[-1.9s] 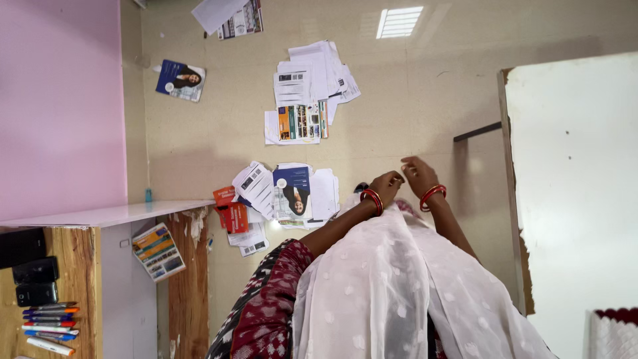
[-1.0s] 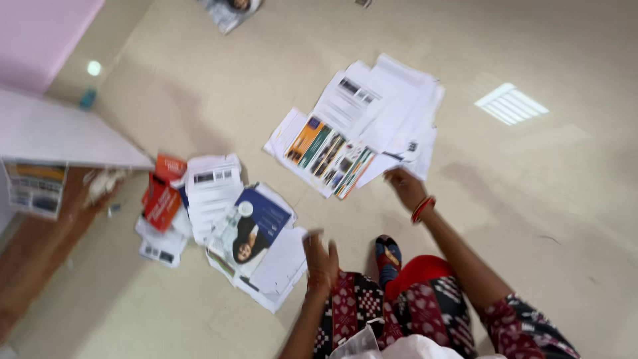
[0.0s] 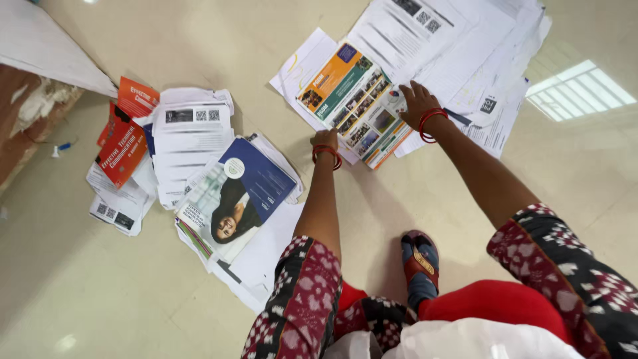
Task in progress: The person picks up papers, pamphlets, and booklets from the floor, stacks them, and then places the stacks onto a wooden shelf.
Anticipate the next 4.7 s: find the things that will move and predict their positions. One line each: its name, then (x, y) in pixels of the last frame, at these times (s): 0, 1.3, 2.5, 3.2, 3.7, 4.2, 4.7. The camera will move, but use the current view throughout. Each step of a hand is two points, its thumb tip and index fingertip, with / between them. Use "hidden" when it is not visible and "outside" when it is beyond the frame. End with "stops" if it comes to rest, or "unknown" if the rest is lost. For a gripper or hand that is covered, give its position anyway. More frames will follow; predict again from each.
orange and green brochure with sheets beneath: (349, 104) (320, 108) (303, 117) (306, 119) (314, 111) (291, 89) (291, 89)
printed profile evaluation form: (401, 35) (401, 35) (401, 35) (401, 35) (400, 50) (394, 77) (340, 119)
left hand: (338, 128)/(328, 132) (306, 121)/(300, 130) (287, 112)/(290, 111) (293, 139)/(293, 144) (311, 141)/(302, 139) (343, 130)/(338, 121) (308, 128)/(304, 123)
right hand: (400, 114)/(402, 85) (362, 109)/(370, 87) (345, 94)/(351, 83) (372, 109)/(373, 100) (379, 103)/(371, 88) (365, 96)/(366, 98) (371, 108)/(373, 91)

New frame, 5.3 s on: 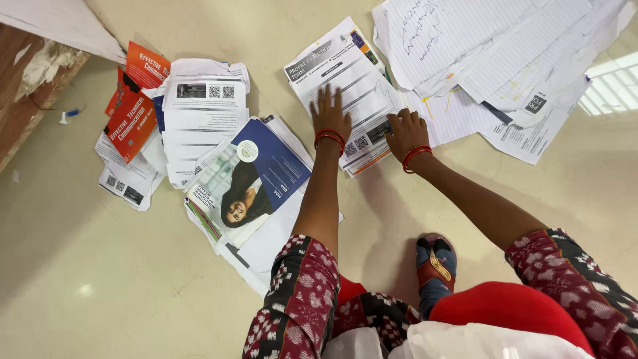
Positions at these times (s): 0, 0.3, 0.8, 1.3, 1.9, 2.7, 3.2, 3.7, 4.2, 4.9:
lined paper with blue handwriting: (444, 25) (457, 24) (487, 2) (474, 35) (366, 98) (357, 46) (343, 111) (346, 98) (349, 108) (338, 93)
left hand: (346, 113)/(336, 85) (399, 84)/(388, 71) (409, 80)/(408, 82) (350, 62)/(356, 58) (317, 100)/(297, 89) (314, 58)/(307, 43) (315, 77)/(320, 69) (315, 87)/(307, 76) (318, 113)/(303, 119) (399, 78)/(401, 84)
right hand: (387, 137)/(390, 118) (416, 107)/(420, 94) (465, 73)/(459, 46) (407, 103)/(399, 74) (358, 113)/(359, 95) (389, 66)/(396, 50) (389, 69)/(388, 66) (388, 79)/(392, 66) (380, 113)/(393, 100) (452, 75)/(448, 72)

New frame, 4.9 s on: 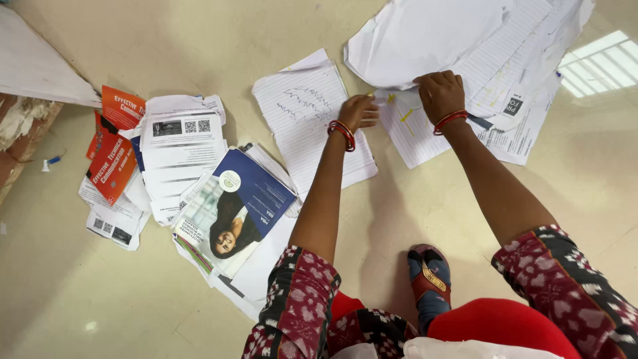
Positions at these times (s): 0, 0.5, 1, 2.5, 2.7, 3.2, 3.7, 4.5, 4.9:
stack of blank white sheets: (419, 40) (397, 117) (381, 106) (420, 84) (432, 68) (445, 63) (383, 83) (312, 127) (320, 130)
left hand: (371, 94)/(374, 99) (361, 95)/(352, 86) (335, 95)/(343, 86) (382, 91)/(373, 78) (385, 84)/(375, 68) (403, 85)/(390, 61) (343, 87)/(338, 82) (285, 131)/(278, 136) (292, 131)/(290, 142)
right hand: (422, 87)/(417, 85) (407, 87)/(424, 68) (413, 102)/(422, 82) (446, 99)/(462, 74) (460, 88)/(474, 64) (465, 90)/(475, 65) (411, 89)/(425, 69) (342, 121)/(352, 101) (345, 118)/(365, 97)

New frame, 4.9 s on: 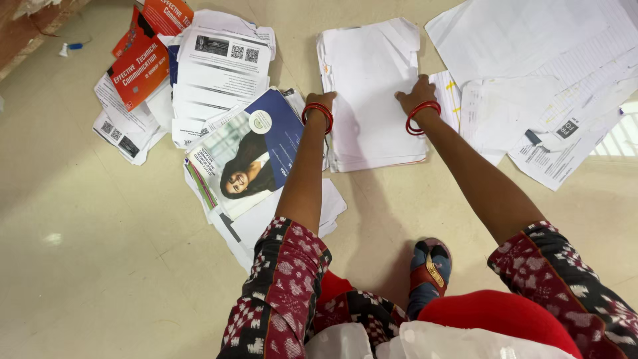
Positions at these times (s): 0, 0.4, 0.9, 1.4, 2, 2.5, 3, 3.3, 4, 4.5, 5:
stack of blank white sheets: (372, 96) (381, 70) (403, 40) (403, 35) (371, 40) hidden hidden hidden hidden hidden hidden
left hand: (336, 92)/(329, 103) (348, 72)/(339, 56) (362, 58)/(360, 48) (357, 56)/(347, 44) (354, 89)/(336, 82) unknown
right hand: (396, 94)/(422, 78) (410, 77)/(418, 56) (434, 54)/(439, 44) (417, 77)/(432, 78) (464, 47)/(477, 21) unknown

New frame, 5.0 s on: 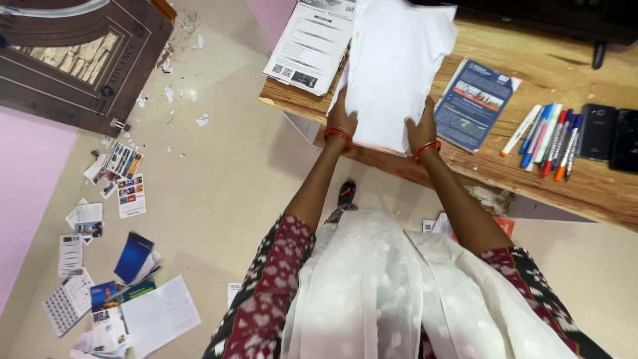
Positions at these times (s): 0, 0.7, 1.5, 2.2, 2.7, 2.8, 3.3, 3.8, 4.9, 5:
stack of blank white sheets: (394, 75) (386, 70) (385, 64) (390, 71) stops
left hand: (355, 111)/(344, 84) (344, 92)/(335, 72) (371, 65)/(358, 40) (378, 63)/(380, 40) (380, 62)/(385, 42) (381, 62)/(386, 42) (387, 64)/(389, 52) (376, 248)/(377, 249) (309, 276)/(308, 274) (287, 271)/(289, 268)
right hand: (406, 119)/(429, 95) (395, 102)/(418, 92) (379, 83)/(393, 64) (384, 86)/(404, 71) (364, 119)/(379, 102) (370, 124)/(386, 109) (397, 176)/(411, 165) (363, 267)/(367, 264) (277, 294)/(280, 296) (262, 286)/(265, 287)

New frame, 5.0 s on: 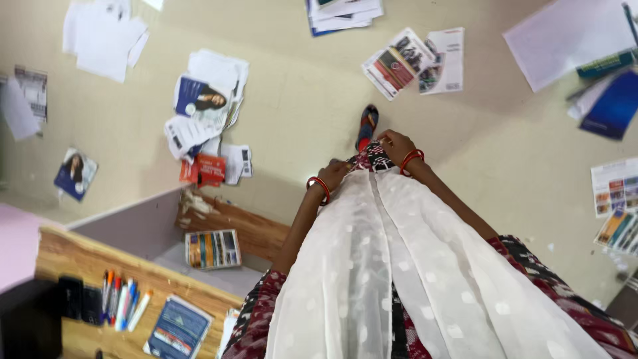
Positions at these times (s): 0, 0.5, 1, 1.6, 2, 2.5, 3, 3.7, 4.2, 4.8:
red and white pamphlet with group photo: (398, 63) (398, 63) (398, 63) (400, 63) (402, 73) (407, 82) (432, 109) (436, 98) (411, 83) (399, 80)
white printed text sheet: hidden hidden hidden hidden hidden (394, 118) (403, 100) (401, 88) (382, 65) (377, 55)
left hand: (350, 165)/(350, 164) (399, 124)/(390, 125) (384, 72)/(377, 71) (377, 82)/(372, 67) (379, 85)/(373, 84) (384, 74)/(383, 78) (396, 91)/(393, 93) (391, 84)/(390, 82) (380, 80)/(377, 76) (383, 79)/(383, 76)
right hand: (382, 142)/(380, 138) (430, 122)/(428, 118) (409, 82)/(408, 78) (408, 82)/(411, 81) (405, 86)/(409, 84) (418, 92)/(417, 91) (438, 117)/(437, 117) (441, 109)/(442, 106) (421, 88)/(423, 86) (420, 81)/(424, 79)

